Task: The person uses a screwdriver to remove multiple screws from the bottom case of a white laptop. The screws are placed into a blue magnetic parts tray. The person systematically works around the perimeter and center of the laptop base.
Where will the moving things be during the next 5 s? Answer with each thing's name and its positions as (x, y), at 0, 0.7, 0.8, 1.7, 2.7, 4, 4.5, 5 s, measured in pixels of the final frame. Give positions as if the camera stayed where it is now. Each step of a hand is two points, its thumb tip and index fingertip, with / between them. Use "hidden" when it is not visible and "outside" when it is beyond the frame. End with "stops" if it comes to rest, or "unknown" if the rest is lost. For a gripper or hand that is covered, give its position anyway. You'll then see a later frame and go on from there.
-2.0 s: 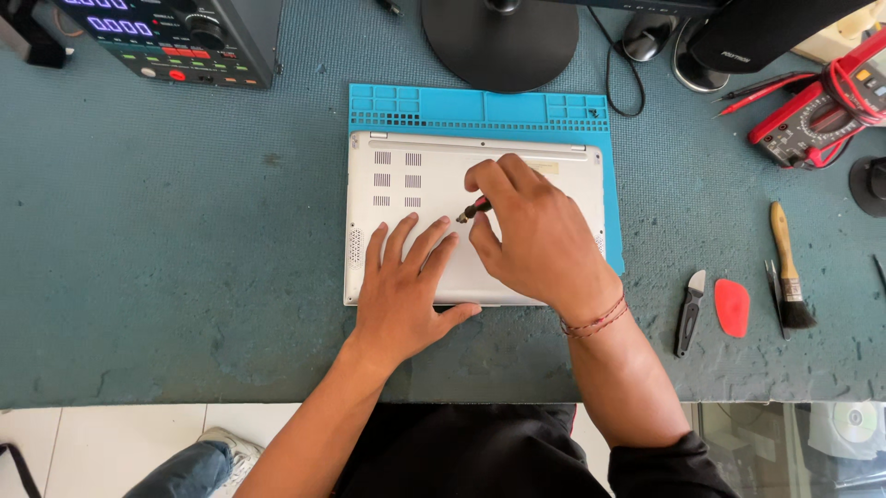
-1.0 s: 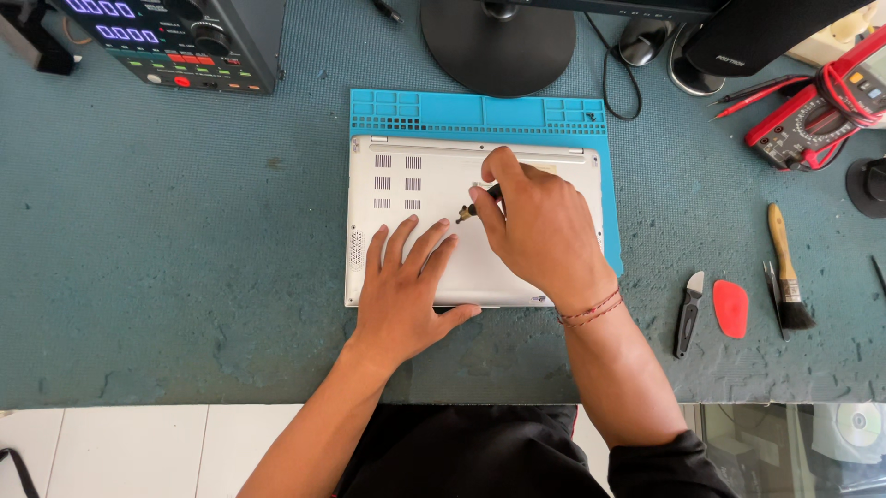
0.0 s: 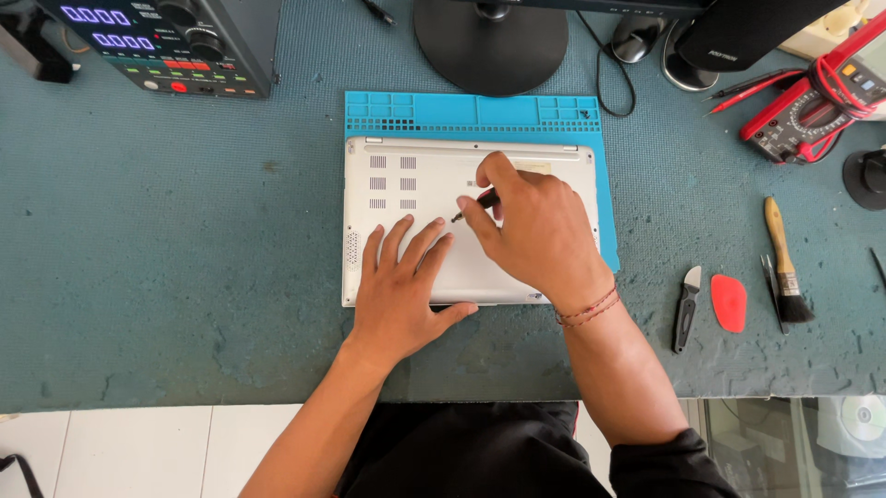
black and red screwdriver: (482, 202) (480, 204) (481, 205) (590, 309) (617, 312) (646, 217) stops
tiny dark screw: (451, 221) (452, 222) (452, 222) (542, 302) hidden hidden hidden hidden
left hand: (471, 307)/(447, 239) (474, 307)/(448, 240) (473, 308)/(447, 238) (550, 317)/(549, 304) (595, 300)/(590, 308) (596, 281)/(587, 234) stops
right hand: (470, 205)/(483, 190) (469, 204)/(479, 196) (473, 199)/(482, 197) (617, 296)/(614, 302) (629, 307)/(640, 313) (641, 204)/(660, 208) (640, 234)/(646, 225) (642, 227)/(649, 213)

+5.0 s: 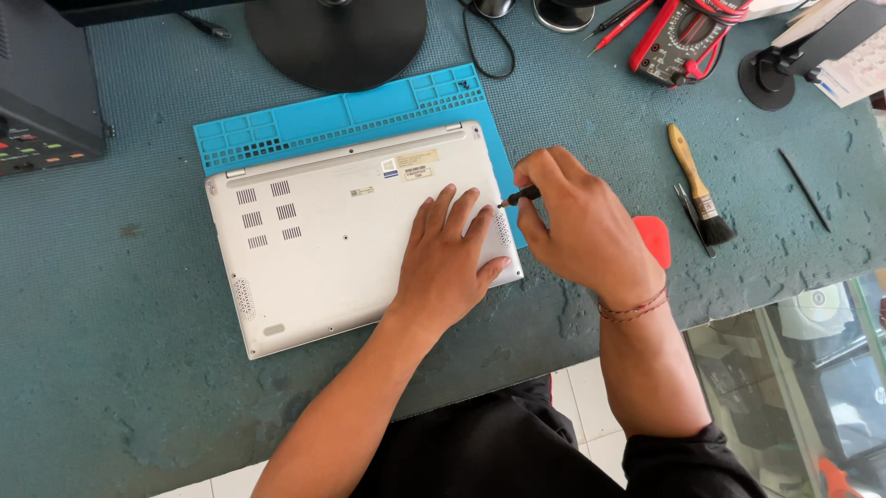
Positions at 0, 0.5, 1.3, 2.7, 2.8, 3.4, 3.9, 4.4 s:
black and red screwdriver: (526, 195) (527, 187) (530, 186) (528, 191) (531, 186) (534, 188) (532, 191) (556, 221)
right hand: (525, 200)/(525, 185) (521, 197)/(526, 171) (525, 189)/(536, 166) (529, 203)/(528, 175) (522, 193)/(532, 166) (534, 200)/(541, 175) (529, 186)/(539, 180) (583, 209)/(587, 214)

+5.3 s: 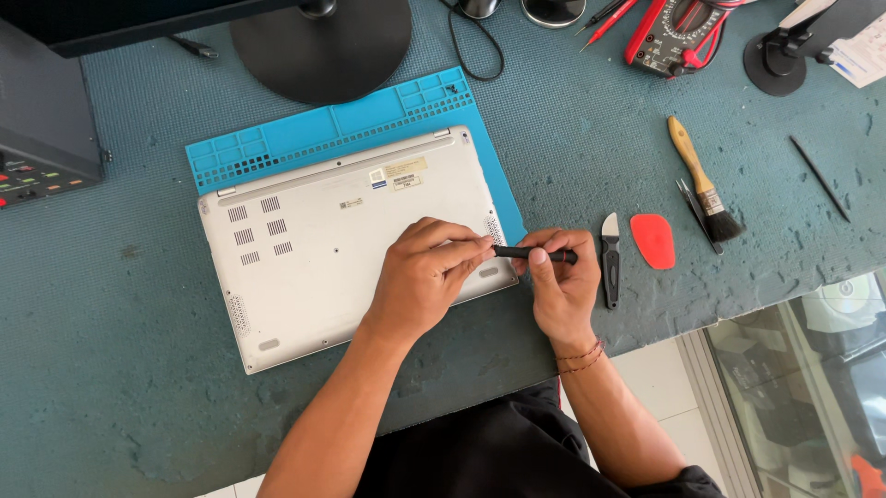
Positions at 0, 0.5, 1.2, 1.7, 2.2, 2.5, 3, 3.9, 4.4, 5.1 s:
white laptop: (359, 248) (359, 248) (359, 248) (359, 248) (359, 248) (359, 248) (359, 248) (359, 248) (361, 246) (357, 284)
black and red screwdriver: (521, 252) (517, 259) (488, 252) (475, 262) (511, 223) (513, 210) (507, 212) (528, 220) (496, 221) (512, 225)
left hand: (489, 247)/(493, 246) (482, 259)/(487, 254) (437, 251)/(446, 262) (430, 249)/(445, 255) (426, 128)/(427, 130) (414, 105)/(415, 105) (421, 96)/(411, 110) (281, 265)/(230, 227) (233, 325)/(216, 278) (333, 299)/(273, 268)
right hand: (538, 247)/(548, 251) (531, 260)/(543, 263) (500, 252)/(513, 253) (494, 258)/(496, 262) (533, 220)/(541, 225) (535, 210)/(536, 213) (530, 213)/(530, 214) (546, 206)/(556, 216) (516, 212)/(525, 215) (529, 209)/(545, 215)

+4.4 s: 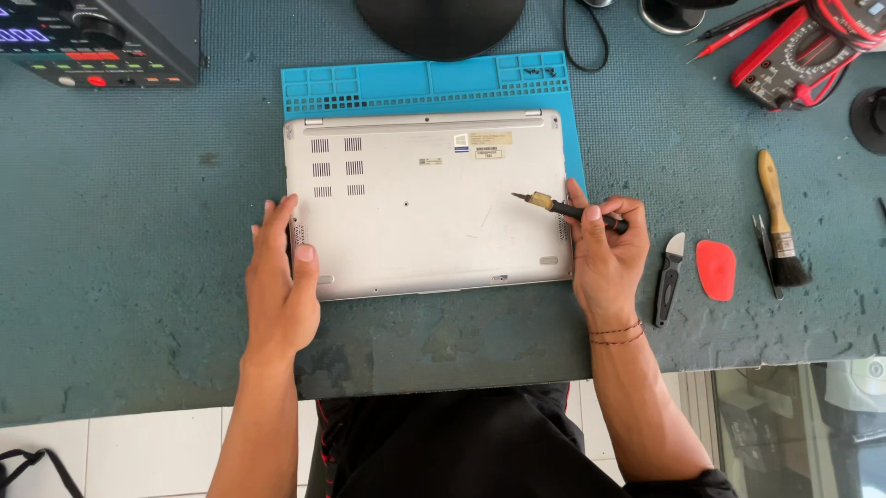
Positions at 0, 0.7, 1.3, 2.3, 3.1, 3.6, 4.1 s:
white laptop: (429, 205) (420, 240) stops
black and red screwdriver: (570, 210) (591, 216) (610, 143) (593, 121) (587, 134) (585, 114) (589, 122)
tiny dark screw: (555, 120) (555, 120) (612, 97) (586, 70) (581, 66) (561, 37) (564, 42)
left hand: (307, 247)/(294, 200) (402, 246)/(356, 202) (560, 252)/(545, 184) (556, 253)/(546, 184) (553, 262)/(545, 196) (556, 279)/(551, 210) (558, 278)/(553, 209)
right hand: (595, 205)/(601, 210) (614, 204)/(627, 214) (614, 123)/(636, 136) (575, 102)/(609, 108) (574, 146)/(589, 127) (594, 124)/(592, 79) (581, 115)/(595, 103)

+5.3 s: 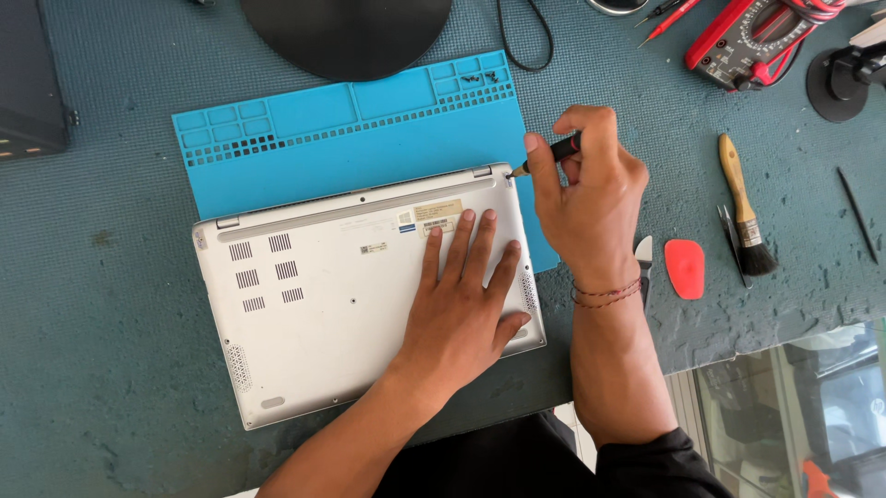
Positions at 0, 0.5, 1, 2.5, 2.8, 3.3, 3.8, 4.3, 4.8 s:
black and red screwdriver: (548, 155) (550, 155) (553, 159) (551, 159) (553, 159) (600, 152) (543, 185) (508, 204) (438, 232)
tiny dark screw: (508, 176) (511, 175) (511, 176) (509, 177) (509, 178) (516, 177) (467, 226) hidden hidden
left hand: (527, 314)/(513, 244) (529, 314)/(516, 245) (527, 314)/(515, 244) (530, 310)/(510, 252) (528, 311)/(508, 253) (513, 273)/(503, 237) (464, 235)/(461, 230) (463, 234)/(462, 231) (404, 261)/(404, 266)
right hand: (533, 135)/(559, 136) (551, 154)/(556, 127) (537, 136)/(558, 146) (551, 152)/(559, 129) (556, 148)/(567, 135) (622, 117)/(646, 130) (560, 145)/(572, 157) (515, 167)/(524, 186) (442, 216)/(458, 213)

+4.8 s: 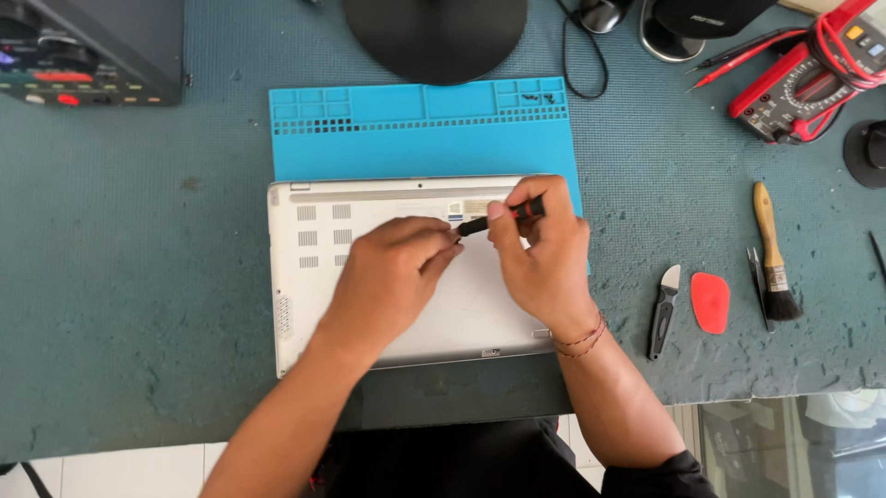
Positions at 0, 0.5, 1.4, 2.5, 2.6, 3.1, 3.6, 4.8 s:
black and red screwdriver: (493, 219) (462, 166) (425, 173) (430, 165) (432, 161) (428, 162) (435, 170) (440, 169)
left hand: (457, 242)/(457, 246) (383, 236)/(376, 194) (401, 260)/(395, 217) (405, 258)/(390, 213) (405, 259)/(390, 212) (404, 258)/(391, 211) (405, 258)/(392, 210) (404, 259)/(398, 217)
right hand: (499, 205)/(515, 204) (474, 146)/(487, 153) (422, 171)/(429, 163) (441, 170)/(435, 155) (414, 163)/(440, 150) (430, 151)/(441, 149) (438, 180)/(442, 154) (442, 164)/(442, 151)

